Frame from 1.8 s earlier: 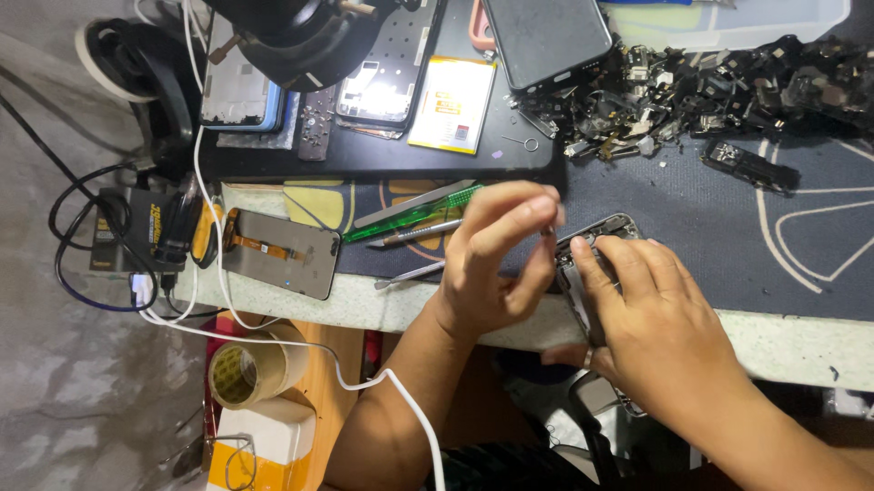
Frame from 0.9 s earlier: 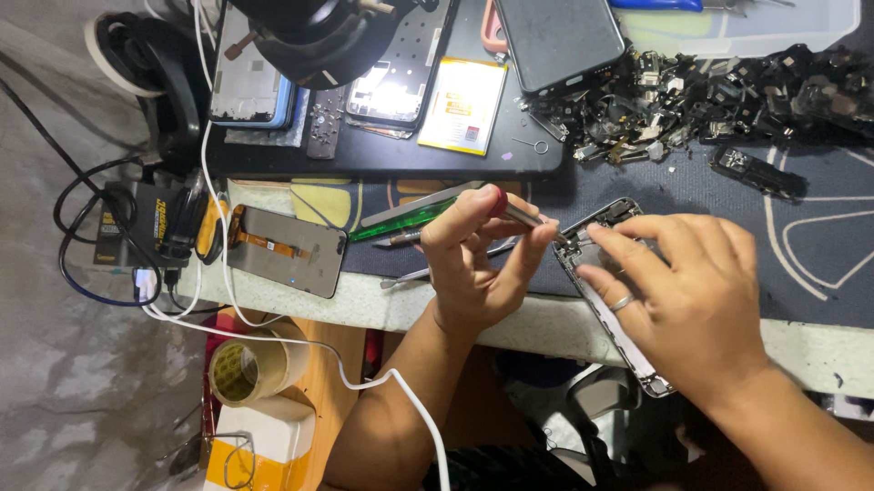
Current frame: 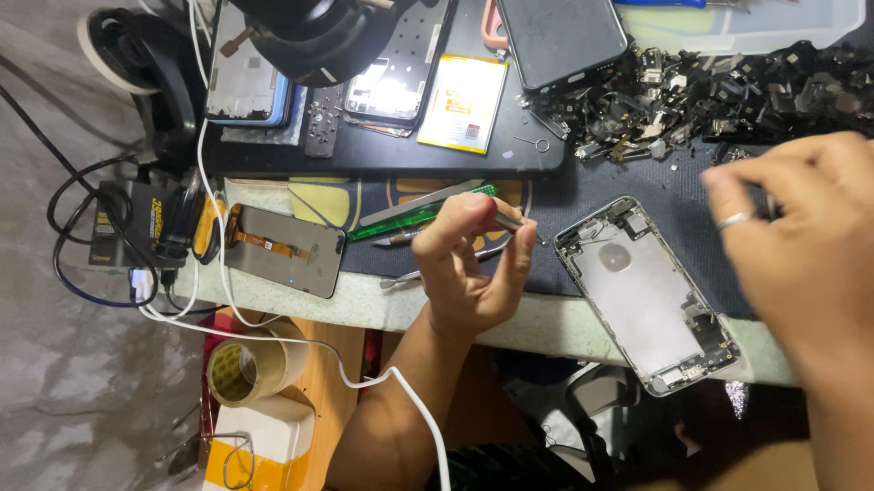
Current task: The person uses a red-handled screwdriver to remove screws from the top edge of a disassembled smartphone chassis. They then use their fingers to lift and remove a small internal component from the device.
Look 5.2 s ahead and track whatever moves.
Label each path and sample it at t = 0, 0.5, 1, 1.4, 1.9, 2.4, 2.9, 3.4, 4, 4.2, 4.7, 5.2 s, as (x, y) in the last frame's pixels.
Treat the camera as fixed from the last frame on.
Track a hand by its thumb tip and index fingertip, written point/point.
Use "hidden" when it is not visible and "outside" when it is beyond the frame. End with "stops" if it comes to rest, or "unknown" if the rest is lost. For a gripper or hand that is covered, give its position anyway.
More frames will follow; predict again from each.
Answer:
red-capped precision screwdriver: (507, 220) (529, 222) (557, 225) (544, 229) (545, 229) (538, 222) (534, 212) (517, 208) (497, 209) (500, 206) (518, 217) (537, 232)
left hand: (528, 226)/(474, 203) (546, 227)/(511, 203) (555, 229)/(541, 209) (565, 222)/(540, 203) (571, 237)/(536, 215) (556, 228)/(527, 197) (539, 219)/(518, 185) (523, 219)/(483, 180) (500, 216)/(446, 181) (504, 217)/(449, 182) (528, 223)/(493, 195) (550, 241)/(528, 218)
right hand: (715, 191)/(724, 185) (580, 287)/(584, 231) (585, 286)/(584, 229) (584, 287)/(585, 232) (583, 287)/(584, 232) (580, 286)/(582, 231) (581, 288)/(583, 231) (580, 284)/(584, 230) (663, 204)/(680, 203) (752, 175)/(753, 158) (616, 299)/(667, 222) (594, 326)/(611, 249)

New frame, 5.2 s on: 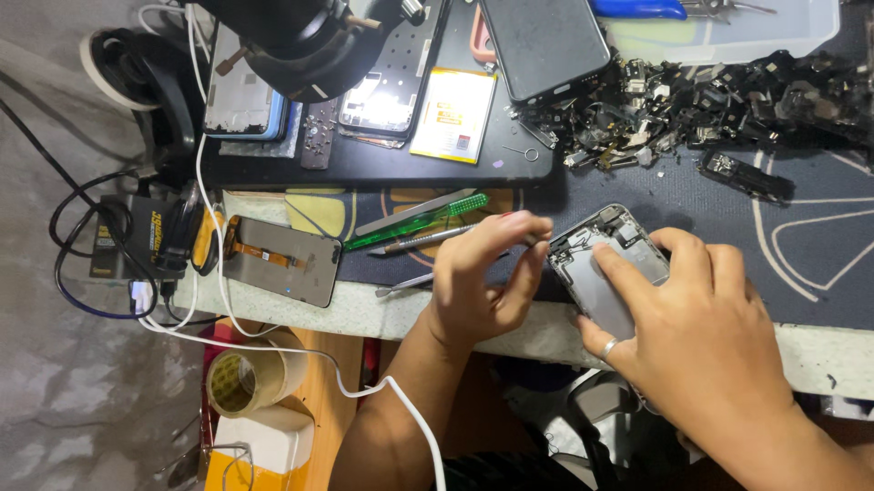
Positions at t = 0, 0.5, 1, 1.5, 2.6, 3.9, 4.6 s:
red-capped precision screwdriver: (527, 236) (521, 245) (528, 245) (538, 242) (549, 239) stops
left hand: (541, 244)/(517, 222) (541, 245)/(496, 227) (553, 253)/(509, 228) (558, 247)/(525, 225) (563, 248)/(541, 228) (567, 251)/(546, 222) (557, 252)/(554, 230)
right hand: (588, 328)/(604, 252) (585, 324)/(603, 251) (587, 327)/(602, 251) (592, 329)/(603, 251) (593, 336)/(598, 252) (592, 327)/(602, 247) (582, 273)/(582, 246)

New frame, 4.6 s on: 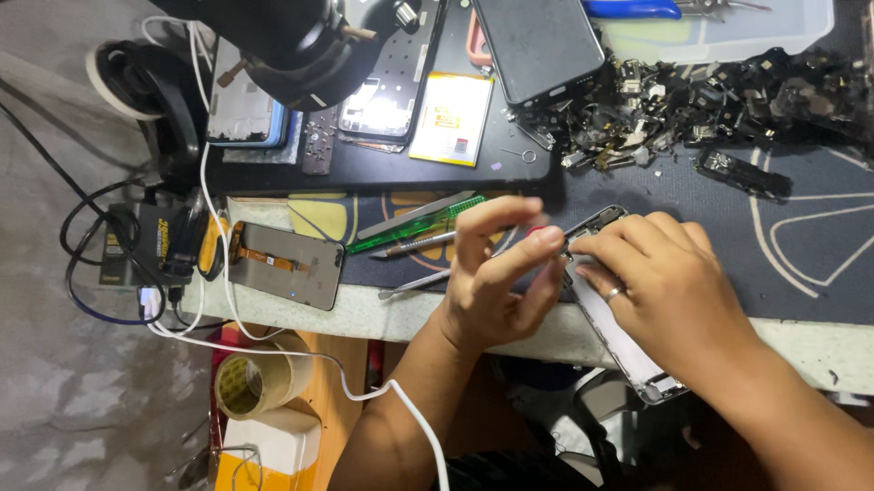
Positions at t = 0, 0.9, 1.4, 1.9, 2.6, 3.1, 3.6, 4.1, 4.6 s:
red-capped precision screwdriver: (549, 239) (524, 240) (500, 237) (542, 237) (572, 242) (584, 230) (569, 225) (558, 233) (509, 239)
left hand: (554, 254)/(548, 233) (553, 246)/(502, 221) (533, 245)/(464, 224) (563, 243)/(529, 220) (577, 249)/(552, 226) (580, 252)/(601, 222) (582, 241)/(561, 213) (567, 243)/(551, 213) (530, 238)/(488, 221)
right hand: (581, 275)/(580, 248) (572, 272)/(571, 250) (703, 179)/(715, 175) (662, 228)/(677, 209) (595, 283)/(598, 243) (597, 282)/(606, 252) (597, 281)/(595, 249) (593, 285)/(595, 247) (576, 270)/(575, 241)

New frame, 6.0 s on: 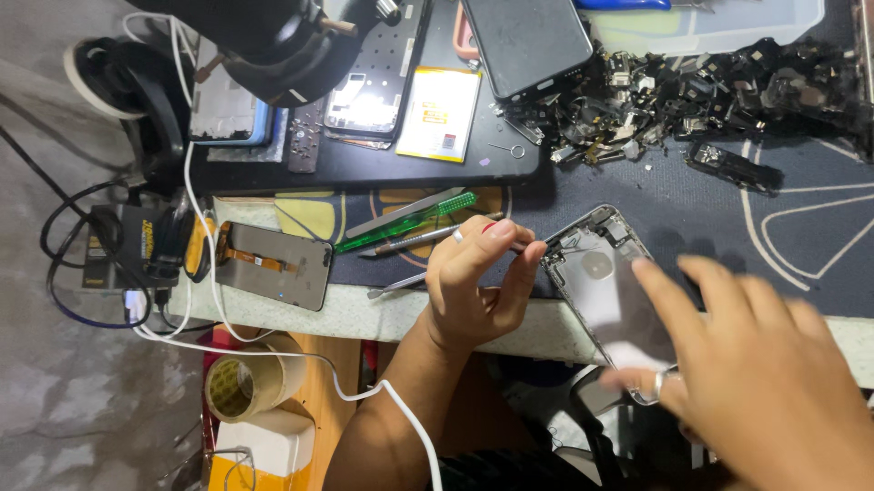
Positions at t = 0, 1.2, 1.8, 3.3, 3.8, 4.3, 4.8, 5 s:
red-capped precision screwdriver: (516, 244) (542, 251) (555, 257) (604, 303) (614, 325) (616, 327) (585, 307) (500, 231)
open silver smartphone chassis: (623, 301) (665, 279) (663, 283) (660, 269) stops
left hand: (536, 241)/(501, 226) (569, 257)/(540, 240) (573, 254)/(560, 252) (606, 307)/(624, 333) (620, 347)/(655, 363) (623, 353)/(655, 368) (615, 345)/(610, 347) (521, 236)/(472, 208)
right hand: (623, 374)/(647, 266) (672, 361)/(692, 291) (663, 360)/(686, 298) (650, 352)/(687, 287) (643, 357)/(685, 287) (645, 354)/(690, 285) (663, 348)/(684, 289) (679, 344)/(683, 282)

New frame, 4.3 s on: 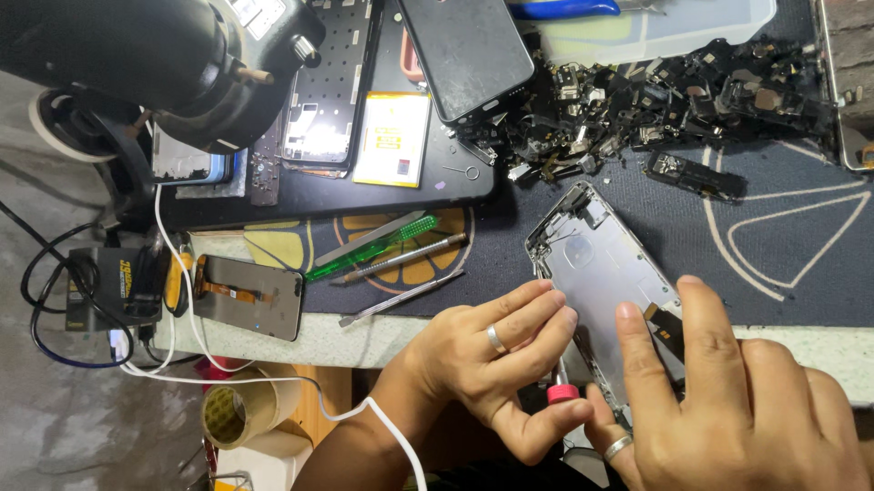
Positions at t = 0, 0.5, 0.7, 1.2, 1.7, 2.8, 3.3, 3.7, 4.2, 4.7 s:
red-capped precision screwdriver: (559, 363) (523, 345) (433, 271) (468, 262) (477, 259) (461, 227) (469, 278) (478, 269) (485, 263) (531, 224)
left hand: (573, 386)/(586, 412) (559, 381)/(539, 392) (462, 271)/(394, 255) (495, 268)/(428, 253) (503, 263)/(450, 243) (479, 228)/(416, 192) (493, 276)/(426, 266) (510, 270)/(452, 257) (511, 265)/(458, 251) (543, 256)/(554, 217)
right hand: (601, 384)/(643, 309) (623, 375)/(640, 313) (642, 368)/(639, 305) (656, 366)/(633, 296) (657, 362)/(631, 293) (636, 384)/(635, 291) (643, 374)/(636, 286) (647, 362)/(621, 292) (644, 361)/(616, 292) (681, 359)/(605, 292)

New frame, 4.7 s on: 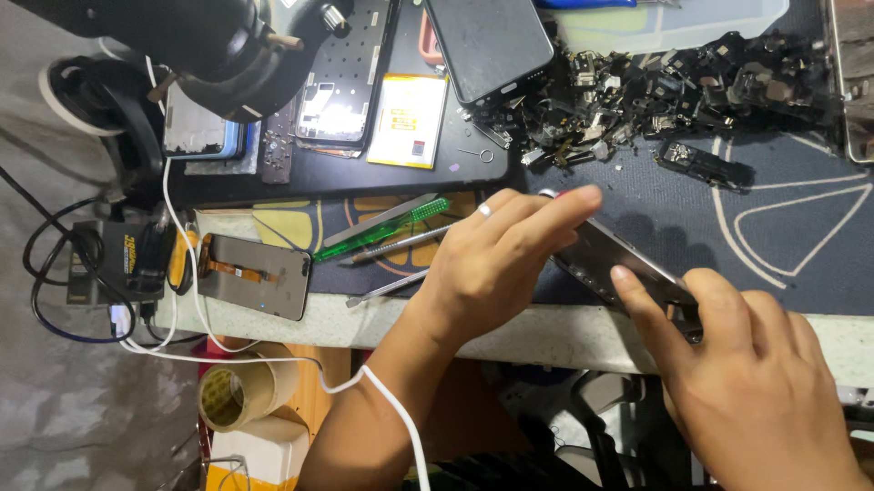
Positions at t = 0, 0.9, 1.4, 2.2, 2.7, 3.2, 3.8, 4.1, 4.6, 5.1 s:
red-capped precision screwdriver: (557, 199) (544, 197) (550, 204) (551, 202) (574, 210) (554, 207) (552, 197) (560, 205) (582, 212) hidden
left hand: (565, 234)/(585, 189) (561, 213)/(554, 184) (566, 219)/(564, 192) (573, 219)/(573, 190) (563, 228)/(591, 205) (562, 222)/(576, 201) (562, 215)/(567, 190) (568, 224)/(585, 201) (573, 239)/(614, 210) (562, 223)/(597, 186)
right hand: (696, 343)/(623, 275) (650, 340)/(620, 272) (676, 350)/(619, 279) (674, 350)/(618, 276) (664, 353)/(622, 280) (671, 354)/(618, 278) (673, 354)/(619, 278) (663, 354)/(618, 280) (652, 350)/(619, 281) (659, 357)/(623, 294)

